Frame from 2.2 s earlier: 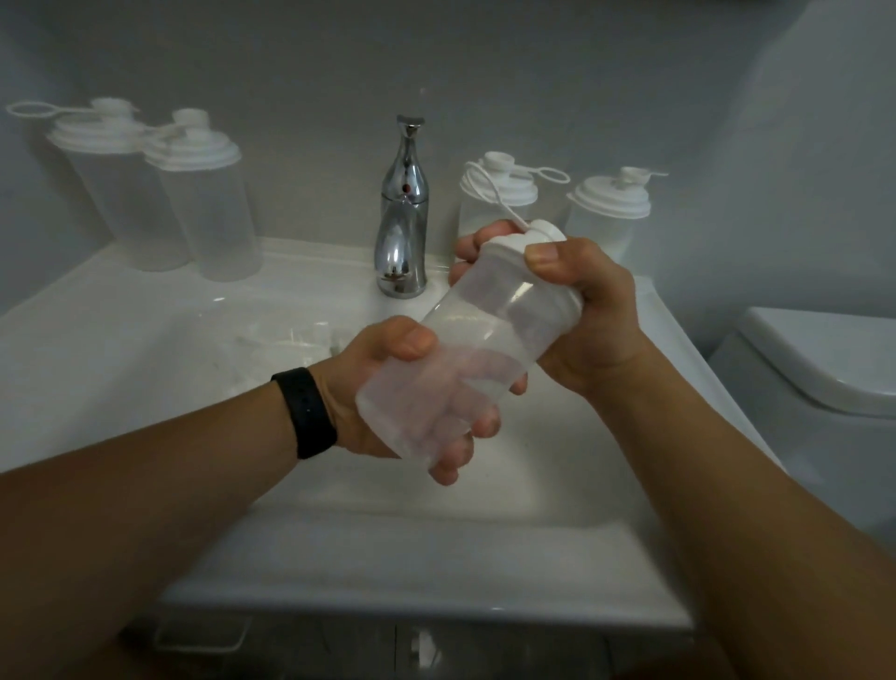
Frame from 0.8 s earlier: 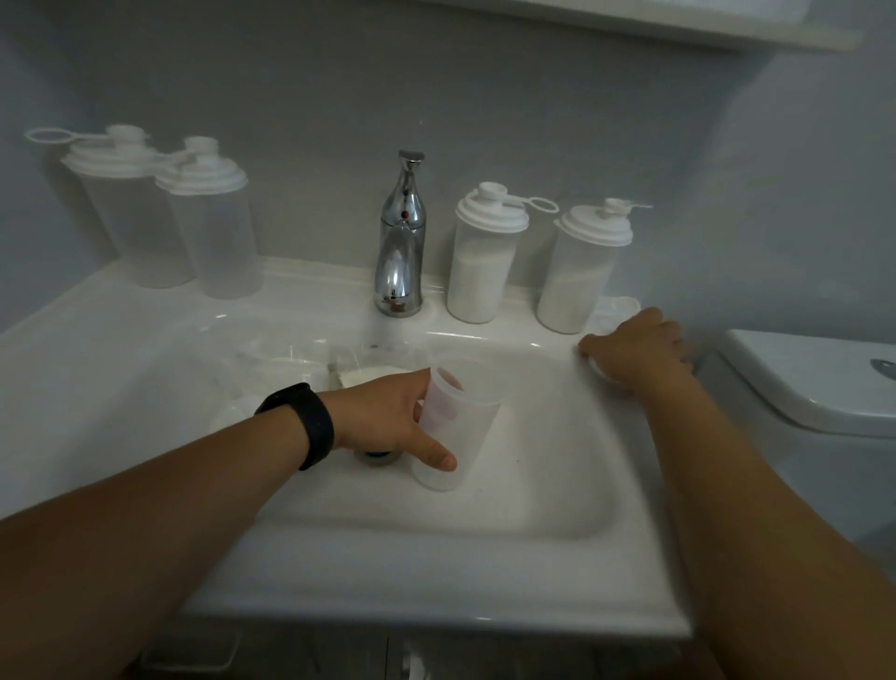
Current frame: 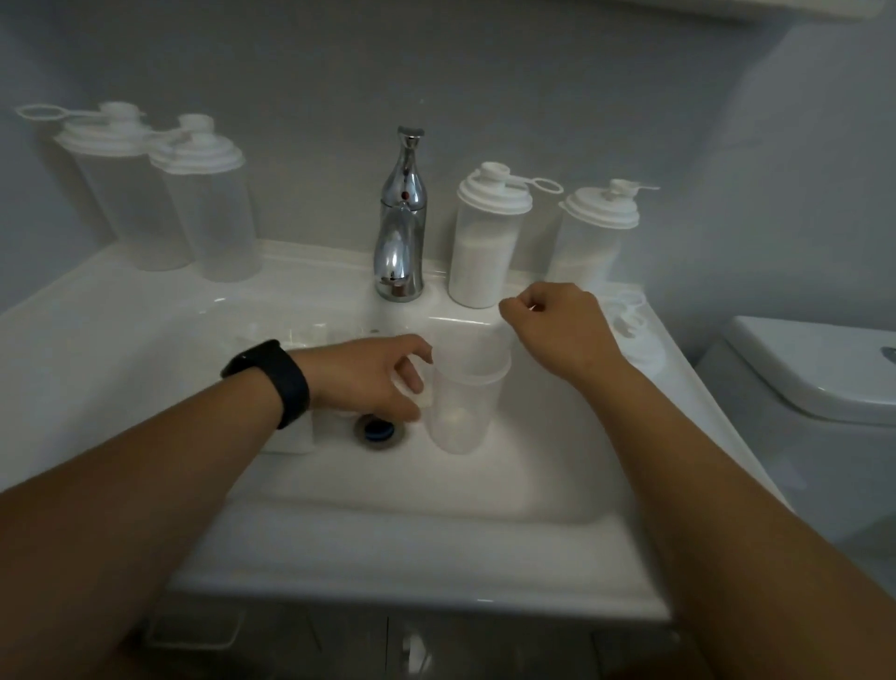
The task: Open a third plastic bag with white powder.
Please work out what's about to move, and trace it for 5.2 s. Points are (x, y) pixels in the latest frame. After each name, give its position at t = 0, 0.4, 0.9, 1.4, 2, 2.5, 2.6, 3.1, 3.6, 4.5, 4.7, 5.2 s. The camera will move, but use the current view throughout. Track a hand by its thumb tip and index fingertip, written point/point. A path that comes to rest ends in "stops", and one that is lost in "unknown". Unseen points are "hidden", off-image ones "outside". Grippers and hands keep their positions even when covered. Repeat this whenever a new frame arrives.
clear bag of white powder: (368, 370) (368, 370) (368, 370) (369, 397) (369, 377) (382, 400) (383, 401) (388, 397) (384, 397) (364, 365) (351, 362) (359, 360)
left hand: (417, 417)/(438, 371) (374, 336)/(375, 307) (375, 350)/(352, 359) (406, 364)/(374, 356) (391, 309)/(380, 323) (409, 317)/(411, 323) (415, 314)/(417, 324) (425, 294)/(433, 330) (426, 305)/(414, 332) (359, 277)/(335, 290) (345, 274)/(329, 284) (360, 275)/(349, 287)
right hand: (509, 302)/(511, 324) (463, 316)/(464, 338) (466, 357)/(443, 364) (449, 330)/(435, 362) (450, 359)/(439, 361) (447, 370)/(453, 375) (443, 365)/(443, 376) (418, 296)/(419, 338) (425, 331)/(413, 340) (418, 314)/(426, 330) (377, 348)/(419, 339) (412, 311)/(416, 316)

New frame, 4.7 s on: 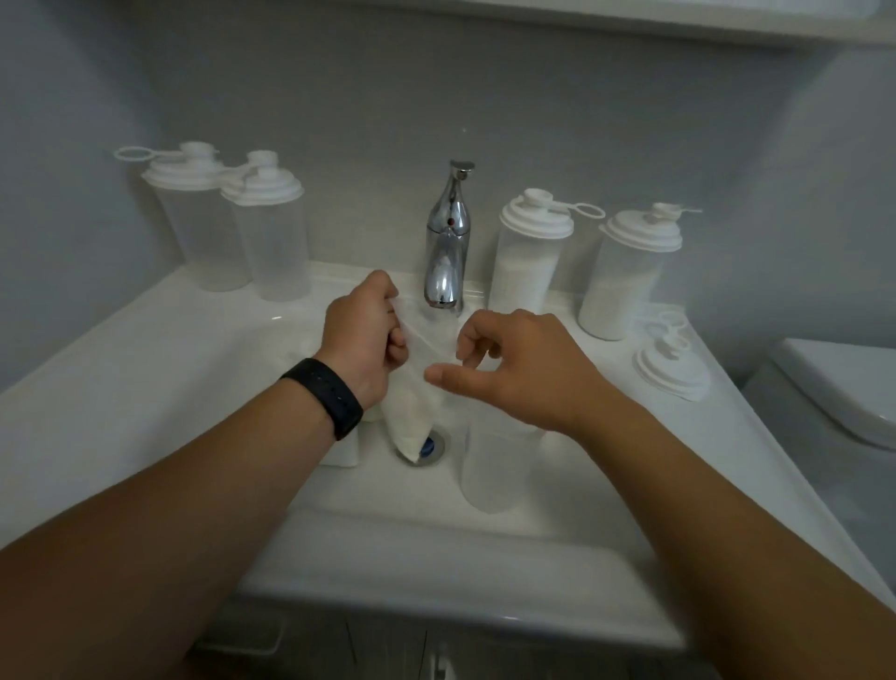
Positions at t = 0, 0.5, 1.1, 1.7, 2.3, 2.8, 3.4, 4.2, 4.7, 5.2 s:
translucent plastic cup: (498, 456) (498, 456) (498, 456) (498, 456) (498, 456) (498, 456) (498, 456) (498, 456) (507, 446) (453, 393)
clear bag of white powder: (417, 386) (428, 385) (469, 359) (484, 356) (488, 317) (522, 303) (565, 304) (569, 307) (595, 296) (553, 308)
left hand: (395, 297)/(382, 307) (410, 298)/(401, 310) (437, 377)/(434, 361) (491, 407)/(493, 389) (503, 375)/(498, 359) (493, 349)/(506, 335) (512, 346)/(503, 273) (511, 319)/(506, 317) (502, 478)/(521, 393) (482, 410)/(472, 334)
right hand: (428, 369)/(465, 360) (458, 333)/(461, 338) (510, 320)/(507, 322) (517, 310)/(510, 305) (529, 320)/(506, 356) (567, 292)/(513, 318) (625, 295)/(583, 309) (626, 289)/(590, 301) (650, 285)/(618, 295) (591, 292)/(580, 295)

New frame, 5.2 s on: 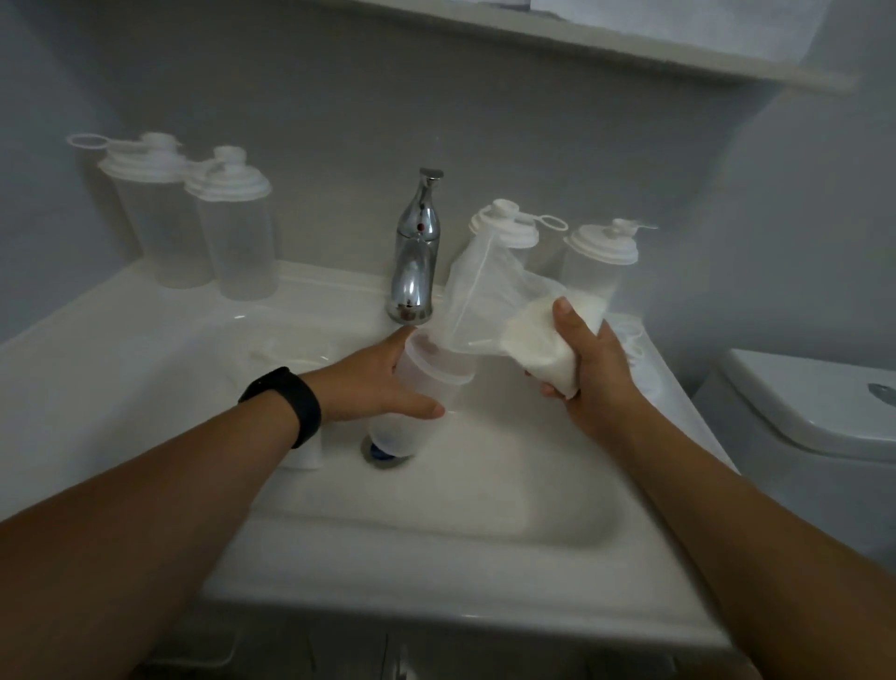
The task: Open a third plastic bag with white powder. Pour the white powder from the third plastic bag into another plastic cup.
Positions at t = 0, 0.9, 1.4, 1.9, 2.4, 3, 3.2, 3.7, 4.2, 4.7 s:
translucent plastic cup: (419, 395) (420, 397) (418, 400) (422, 400) (419, 406) (429, 407) (435, 409) (438, 419) stops
clear bag of white powder: (518, 314) (511, 331) (510, 332) (515, 329) stops
left hand: (446, 413)/(440, 338) (447, 414)/(459, 344) (445, 417)/(459, 349) (446, 416)/(461, 352) (445, 417)/(455, 359) (446, 421)/(459, 359) (450, 432)/(456, 355) (463, 374)/(455, 334) (456, 371)/(424, 370) (452, 379)/(442, 353)

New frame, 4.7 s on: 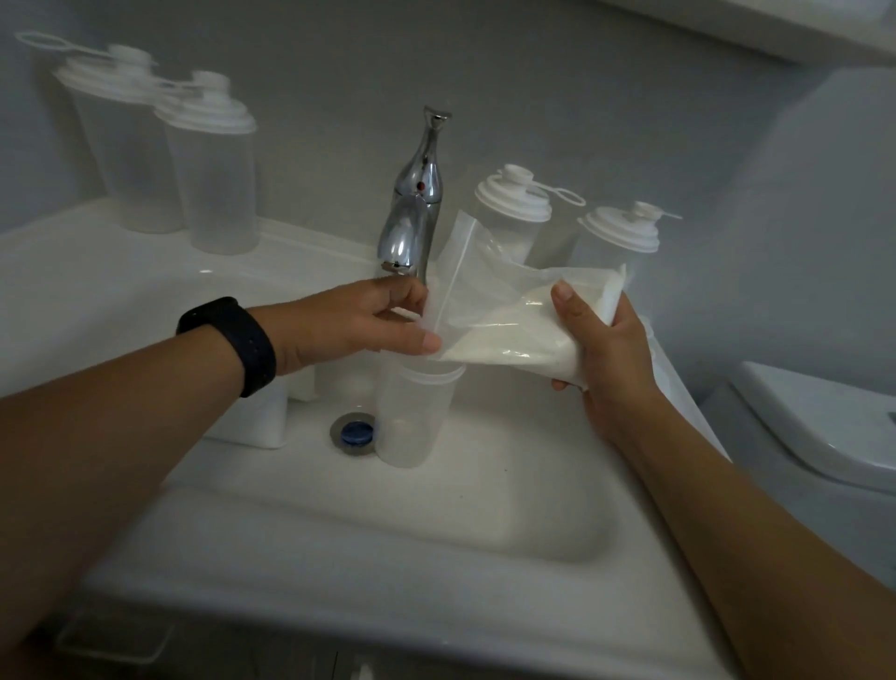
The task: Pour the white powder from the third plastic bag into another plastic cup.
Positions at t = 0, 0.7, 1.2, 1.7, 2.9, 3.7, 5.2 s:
translucent plastic cup: (416, 402) (405, 394) (399, 400) (395, 399) (393, 399) (391, 401) (401, 403)
clear bag of white powder: (521, 311) (518, 316) (514, 321) (513, 321) (508, 328) (507, 331) (514, 326)
left hand: (439, 356)/(431, 330) (408, 421)/(441, 352) (409, 426)/(434, 369) (403, 421)/(435, 367) (402, 422)/(437, 367) (399, 423)/(436, 369) (415, 426)/(447, 356)
right hand: (559, 283)/(557, 282) (556, 280)/(559, 282) (551, 282)/(558, 279) (554, 280)/(557, 277) (544, 284)/(552, 281) (541, 287)/(550, 283) (552, 284)/(550, 284)

